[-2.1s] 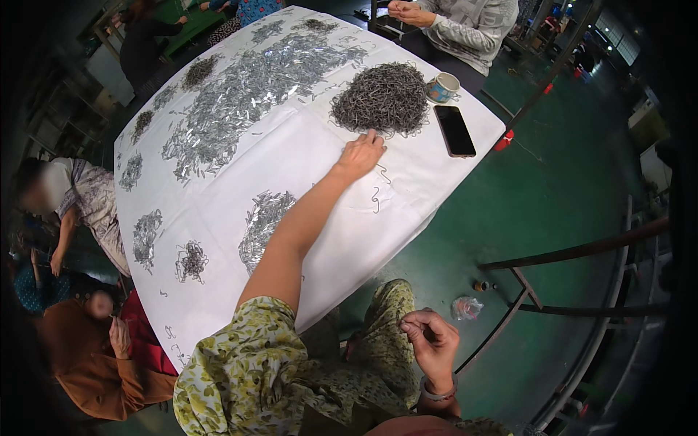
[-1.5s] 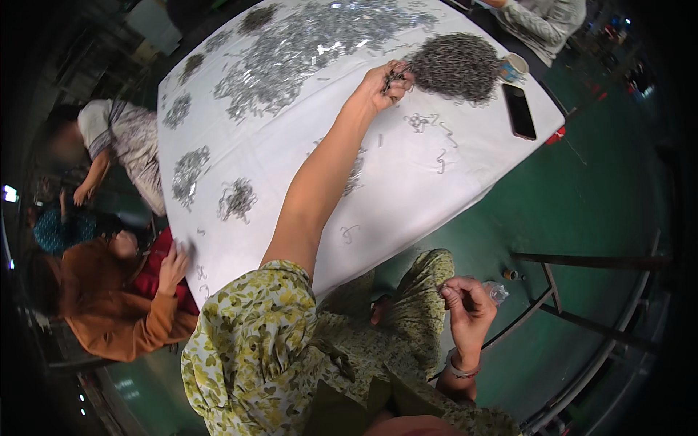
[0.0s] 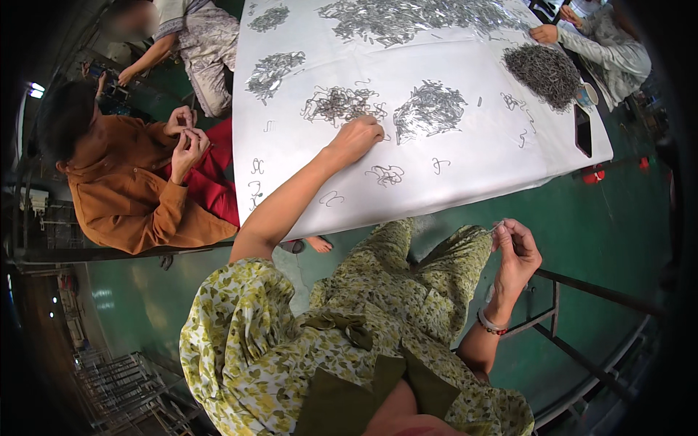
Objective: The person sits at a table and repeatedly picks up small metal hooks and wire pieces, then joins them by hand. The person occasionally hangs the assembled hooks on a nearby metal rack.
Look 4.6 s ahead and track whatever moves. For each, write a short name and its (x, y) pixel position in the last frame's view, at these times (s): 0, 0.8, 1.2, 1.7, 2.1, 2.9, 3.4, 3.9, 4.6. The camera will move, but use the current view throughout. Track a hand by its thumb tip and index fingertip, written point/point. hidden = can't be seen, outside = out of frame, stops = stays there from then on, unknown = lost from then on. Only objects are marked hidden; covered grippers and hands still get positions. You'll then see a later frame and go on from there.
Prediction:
thin metal rod with threaded hooks: (494, 228) (484, 211) (482, 218) (485, 215) (477, 221) (485, 202) (480, 210) (486, 203) (480, 203)
left hand: (381, 139)/(380, 136) (480, 211)/(480, 210) (475, 220)/(474, 213) (478, 217)/(478, 211) (469, 225)/(470, 218) (478, 204)/(478, 199) (463, 208)/(463, 194) (363, 135)/(360, 133) (479, 200)/(481, 198)
right hand: (501, 227)/(504, 220) (486, 217)/(490, 207) (485, 223)/(488, 214) (495, 166)/(494, 157) (459, 141)/(450, 130) (488, 209)/(490, 203) (490, 210)/(494, 202) (492, 208)/(494, 197) (478, 213)/(484, 202)

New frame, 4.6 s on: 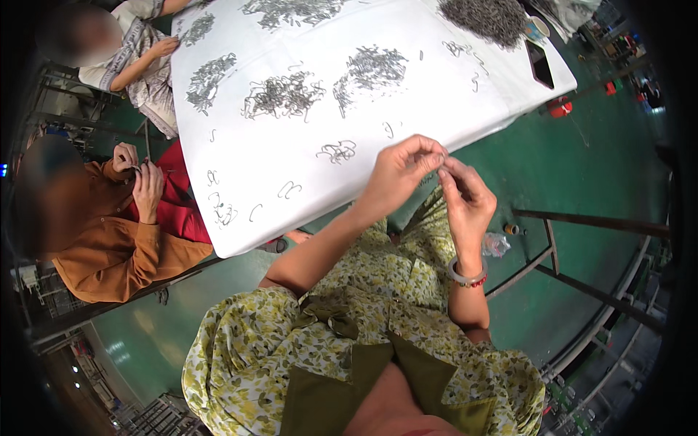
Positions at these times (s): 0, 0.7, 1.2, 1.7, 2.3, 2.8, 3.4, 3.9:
thin metal rod with threaded hooks: (443, 162) (444, 176) (442, 169) (447, 171) (459, 171) (447, 158) (444, 166) (436, 175)
left hand: (441, 159)/(443, 157) (436, 176)/(435, 173) (434, 173)/(435, 169) (442, 179)/(443, 172) (309, 117)/(304, 121) (436, 161)/(439, 159) (437, 169)/(436, 163) (430, 179)/(429, 172)
right hand: (444, 173)/(447, 160) (415, 98)/(410, 94) (461, 160)/(461, 151) (455, 170)/(457, 165) (466, 170)/(469, 161) (453, 165)/(459, 150) (441, 134)/(439, 123) (414, 116)/(407, 109)

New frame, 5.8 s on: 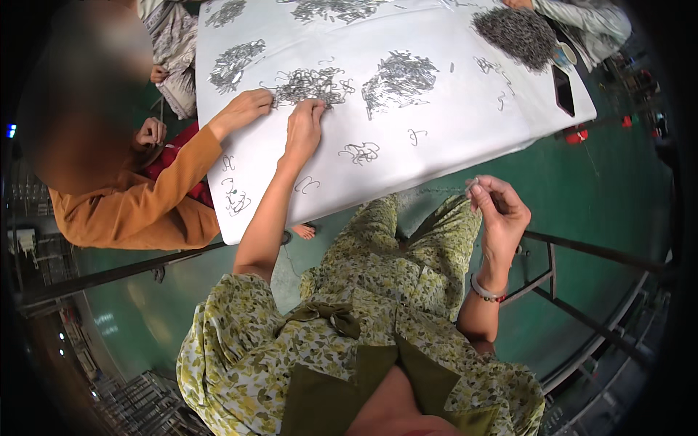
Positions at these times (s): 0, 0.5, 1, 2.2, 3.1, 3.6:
left hand: (322, 110)/(321, 108) (369, 115)/(369, 114) (454, 188)/(457, 179) (448, 185)/(450, 179) (447, 176)/(449, 160) (334, 112)/(330, 113)
right hand: (476, 187)/(478, 179) (469, 190)/(472, 180) (465, 190)/(467, 180) (437, 116)/(430, 99) (470, 181)/(476, 172) (479, 185)/(481, 173)

